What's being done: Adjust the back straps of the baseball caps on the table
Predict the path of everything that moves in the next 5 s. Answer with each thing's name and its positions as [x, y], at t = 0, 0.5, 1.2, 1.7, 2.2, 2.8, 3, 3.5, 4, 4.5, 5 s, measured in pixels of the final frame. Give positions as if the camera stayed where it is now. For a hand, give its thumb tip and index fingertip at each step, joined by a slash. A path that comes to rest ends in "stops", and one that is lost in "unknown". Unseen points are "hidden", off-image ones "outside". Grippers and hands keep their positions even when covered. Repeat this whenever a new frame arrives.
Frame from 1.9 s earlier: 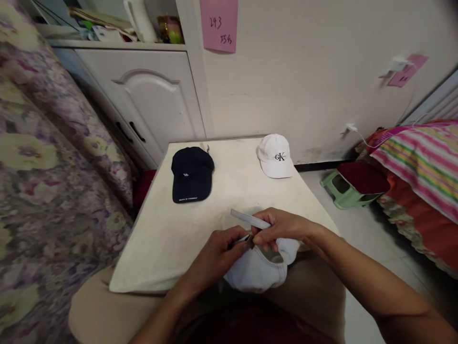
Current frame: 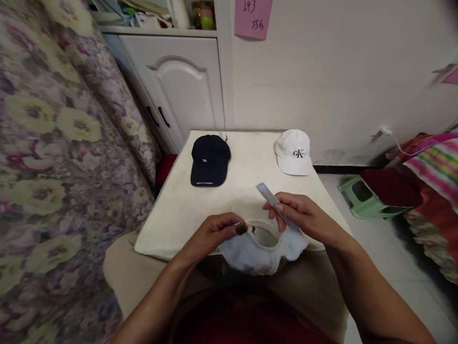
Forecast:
light blue baseball cap with brass buckle: [260, 245] [257, 244] [249, 241] [249, 241] [249, 241] [253, 243] [255, 244] [256, 244] [256, 244] [259, 245] [260, 246]
left hand: [243, 229]/[246, 231] [233, 231]/[243, 231] [232, 230]/[244, 228] [233, 230]/[245, 228] [235, 228]/[246, 228] [240, 230]/[248, 229] [243, 230]/[249, 229] [243, 227]/[247, 231] [246, 226]/[249, 230] [249, 226]/[250, 232] [249, 224]/[251, 231]
right hand: [274, 206]/[269, 217] [264, 211]/[258, 215] [253, 231]/[243, 231] [253, 232]/[245, 234] [255, 232]/[250, 236] [254, 230]/[253, 236] [257, 231]/[254, 237] [255, 230]/[257, 235] [254, 227]/[254, 233] [254, 225]/[254, 228] [254, 225]/[254, 224]

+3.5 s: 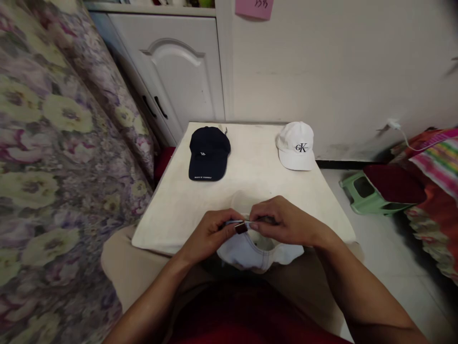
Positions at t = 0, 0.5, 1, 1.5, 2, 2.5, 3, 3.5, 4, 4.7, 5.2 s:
left hand: [242, 224]/[245, 229] [244, 223]/[247, 228] [248, 223]/[249, 229] [248, 221]/[250, 228] [247, 220]/[248, 229] [245, 221]/[247, 227] [245, 224]/[246, 228] [247, 226]/[245, 228] [248, 227]/[246, 229] [250, 229]/[249, 231] [251, 231]/[248, 232]
right hand: [254, 229]/[256, 234] [252, 225]/[252, 231] [253, 222]/[252, 225] [253, 222]/[253, 222] [252, 220]/[252, 217] [251, 218]/[250, 212] [251, 222]/[251, 218] [251, 224]/[251, 219] [250, 225]/[251, 221] [253, 228]/[252, 222] [257, 227]/[260, 231]

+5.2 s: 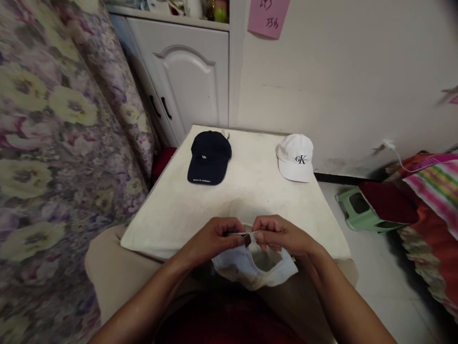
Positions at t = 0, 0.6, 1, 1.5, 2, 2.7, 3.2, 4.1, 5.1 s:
left hand: [248, 240]/[245, 241] [247, 242]/[241, 245] [249, 243]/[243, 248] [247, 237]/[240, 250] [248, 244]/[244, 253] [248, 248]/[242, 256] [244, 239]/[236, 255] [249, 255]/[243, 260] [246, 235]/[242, 250]
right hand: [255, 236]/[257, 240] [256, 238]/[257, 245] [253, 243]/[255, 247] [256, 243]/[259, 248] [258, 246]/[262, 253] [259, 251]/[262, 255] [259, 252]/[264, 256] [257, 254]/[263, 259] [254, 252]/[252, 258]

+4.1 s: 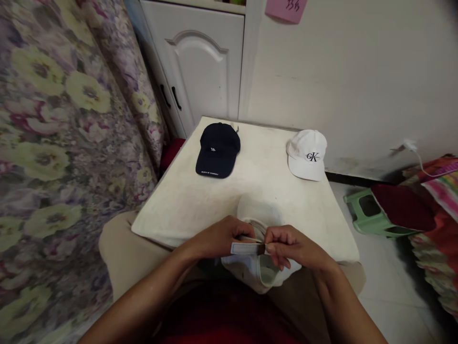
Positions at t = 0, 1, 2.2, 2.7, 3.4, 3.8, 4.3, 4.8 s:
left hand: [257, 249]/[250, 253] [255, 229]/[250, 244] [260, 242]/[248, 248] [261, 240]/[250, 247] [254, 225]/[252, 246] [253, 221]/[253, 246] [258, 233]/[245, 244] [255, 242]/[251, 246]
right hand: [265, 249]/[270, 254] [262, 247]/[259, 252] [265, 245]/[269, 248] [263, 245]/[266, 247] [260, 248]/[260, 245] [259, 245]/[259, 243] [260, 244]/[261, 243] [267, 241]/[268, 244]

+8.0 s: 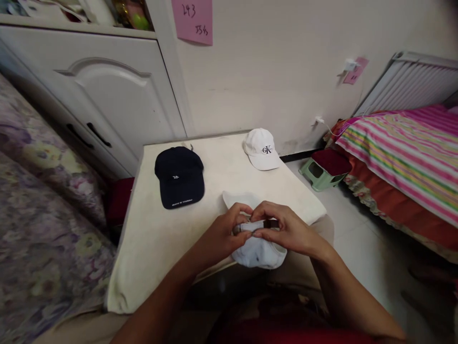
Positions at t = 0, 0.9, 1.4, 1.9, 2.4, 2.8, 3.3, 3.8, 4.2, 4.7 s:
right hand: [257, 234]/[254, 224] [253, 230]/[257, 226] [260, 219]/[263, 222] [258, 218]/[258, 220] [257, 218]/[259, 221] [260, 221]/[261, 223] [260, 224]/[260, 228] stops

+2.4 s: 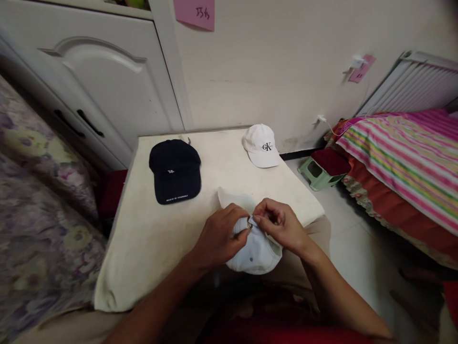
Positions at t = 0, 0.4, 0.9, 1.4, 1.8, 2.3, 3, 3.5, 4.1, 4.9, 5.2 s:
left hand: [245, 229]/[251, 221] [245, 230]/[252, 221] [246, 232]/[251, 223] [246, 232]/[250, 223] [247, 232]/[250, 224] [244, 232]/[248, 224] [246, 236]/[251, 228] [241, 234]/[246, 225] [254, 241]/[244, 247] [240, 234]/[233, 244] [242, 240]/[236, 244]
right hand: [254, 218]/[256, 221] [257, 221]/[258, 223] [257, 225]/[257, 228] [257, 224]/[256, 228] [253, 225]/[255, 224] [256, 226]/[255, 222] [251, 231]/[254, 229] [261, 233]/[260, 230] [253, 240]/[257, 238] [268, 238]/[268, 240] [265, 231]/[265, 233]

